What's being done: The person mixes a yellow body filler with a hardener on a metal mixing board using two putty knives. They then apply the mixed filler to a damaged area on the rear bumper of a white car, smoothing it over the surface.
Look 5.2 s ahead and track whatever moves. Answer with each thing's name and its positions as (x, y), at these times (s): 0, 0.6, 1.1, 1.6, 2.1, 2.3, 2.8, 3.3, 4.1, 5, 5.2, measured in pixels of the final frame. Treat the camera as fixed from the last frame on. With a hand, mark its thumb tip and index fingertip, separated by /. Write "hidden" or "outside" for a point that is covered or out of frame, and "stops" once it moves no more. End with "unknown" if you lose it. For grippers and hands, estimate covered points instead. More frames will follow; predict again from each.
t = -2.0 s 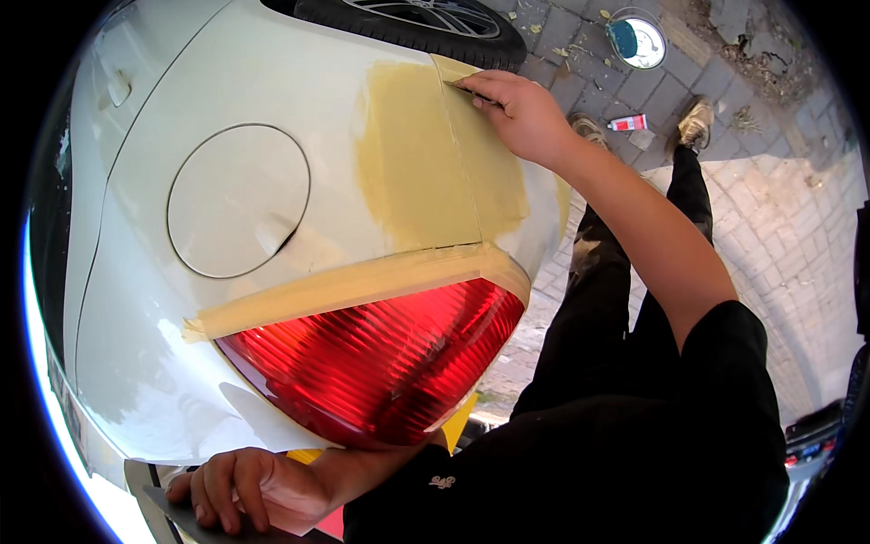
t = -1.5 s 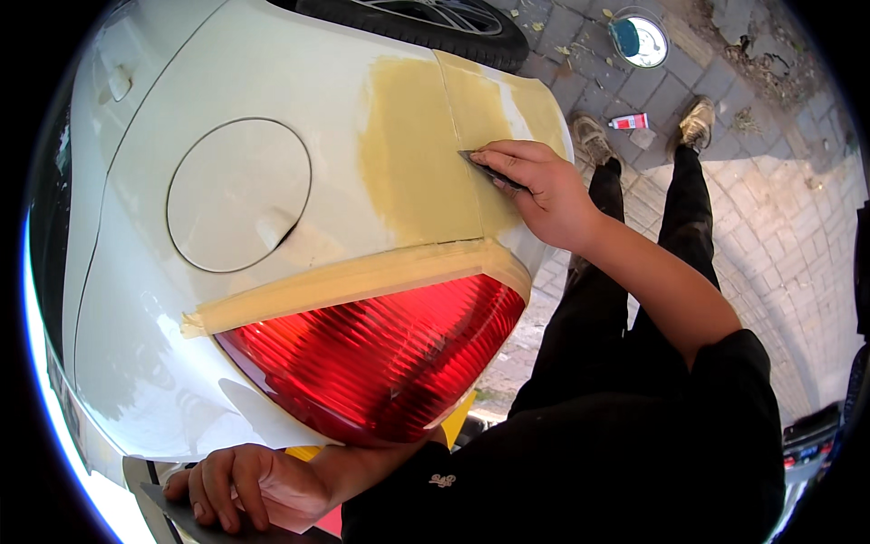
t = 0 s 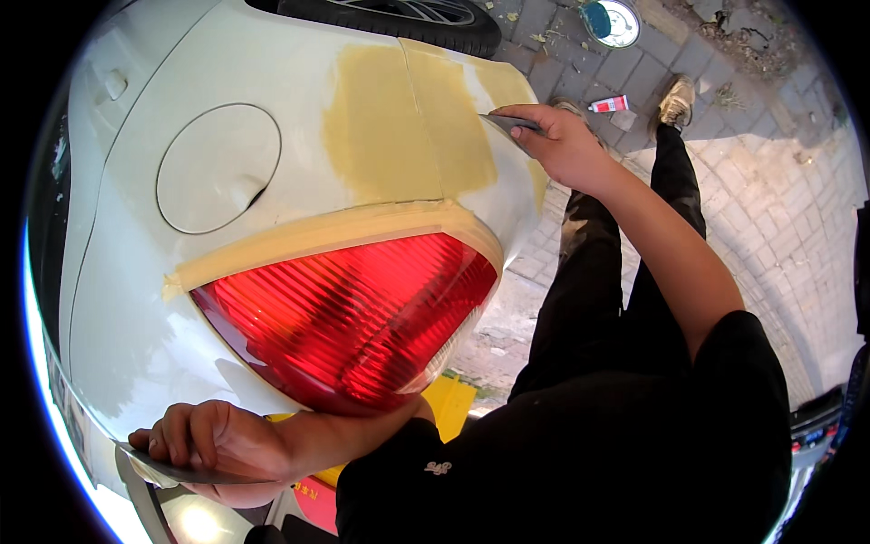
metal mixing plate with a lump of yellow filler: (190, 475) (195, 491) (185, 478) (199, 496) (203, 499) (206, 496) (207, 503) (210, 497) (219, 402) hidden hidden
flat metal putty spreader: (514, 126) (501, 158) (522, 130) (471, 91) (498, 197) (508, 123) (437, 49) (465, 157) (626, 111) hidden hidden
left hand: (174, 477)/(137, 444) (174, 483)/(147, 464) (180, 491)/(133, 450) (174, 488)/(151, 470) (169, 497)/(137, 453) (169, 492)/(138, 449) (179, 500)/(140, 455) (179, 494)/(141, 438) (169, 428)/(139, 383) unknown
right hand: (515, 128)/(500, 115) (506, 166)/(492, 153) (519, 127)/(513, 115) (479, 98)/(471, 87) (507, 200)/(493, 184) (510, 132)/(498, 120) (445, 56)/(435, 49) (481, 164)/(459, 148) (660, 119)/(643, 75) unknown

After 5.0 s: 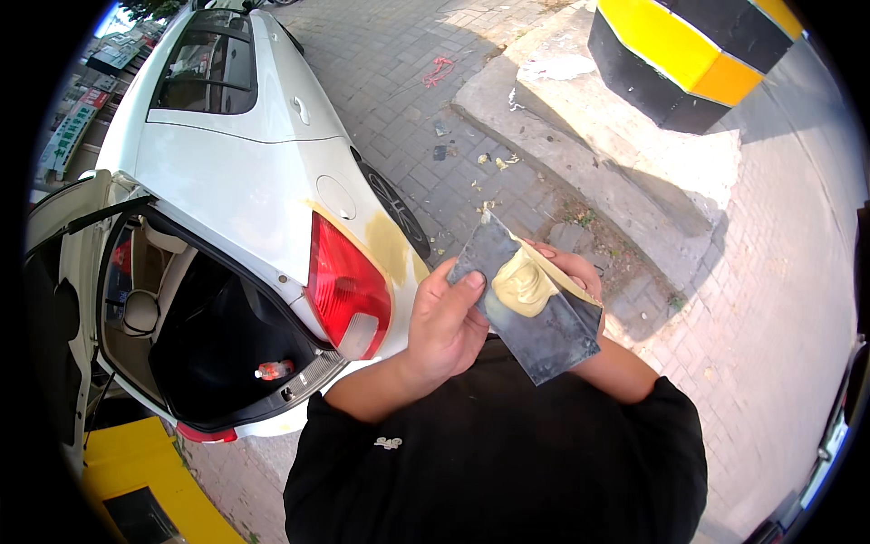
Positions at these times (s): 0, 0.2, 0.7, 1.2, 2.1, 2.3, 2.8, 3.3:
metal mixing plate with a lump of yellow filler: (525, 299) (600, 348) (598, 378) (520, 437) (427, 493) (415, 499) (450, 470) (440, 273)
flat metal putty spreader: (576, 299) (617, 306) hidden hidden (459, 468) (443, 432) (478, 387) (569, 242)
left hand: (473, 274)/(496, 251) (551, 320)/(579, 285) (575, 340)/(604, 313) (487, 406)/(532, 379) (412, 463)/(436, 463) (393, 465)/(425, 465) (421, 431)/(452, 425) (385, 271)/(409, 249)
right hand: (536, 297)/(542, 261) (577, 291)/(560, 268) (588, 376)/(637, 353) (511, 409)/(546, 393) (458, 468)/(450, 444) (435, 435)/(434, 421) (473, 381)/(455, 369) (584, 239)/(585, 218)

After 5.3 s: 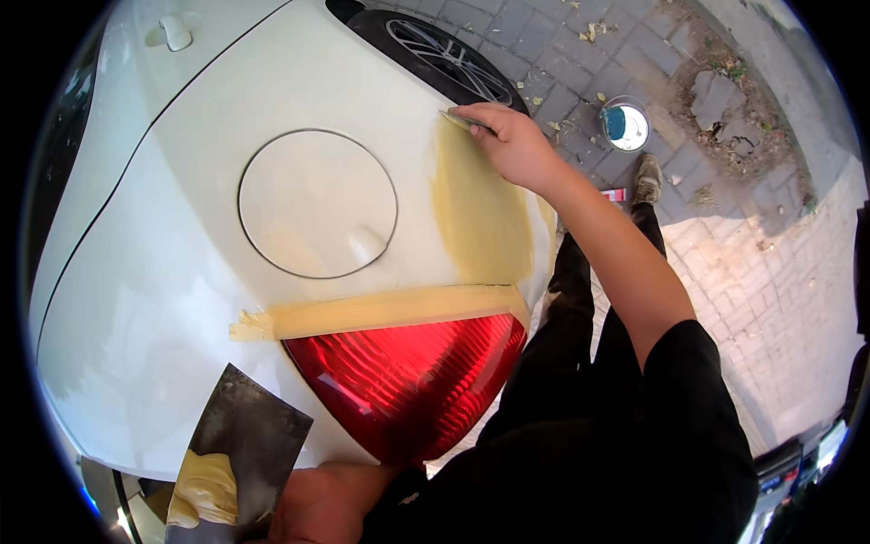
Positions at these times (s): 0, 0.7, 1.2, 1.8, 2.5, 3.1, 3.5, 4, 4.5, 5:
metal mixing plate with a lump of yellow filler: hidden (233, 464) (234, 471) (243, 470) (254, 468) (233, 468) (234, 471) (231, 468) stops
flat metal putty spreader: (466, 121) (499, 122) (457, 117) (482, 137) (458, 189) (479, 112) (456, 132) (487, 112) (474, 229) (474, 121)
right hand: (476, 131)/(457, 115) (504, 137)/(481, 120) (471, 132)/(452, 114) (498, 150)/(474, 127) (478, 205)/(452, 176) (486, 124)/(468, 109) (467, 146)/(449, 123) (493, 125)/(476, 108) (506, 239)/(474, 214) (483, 127)/(466, 114)

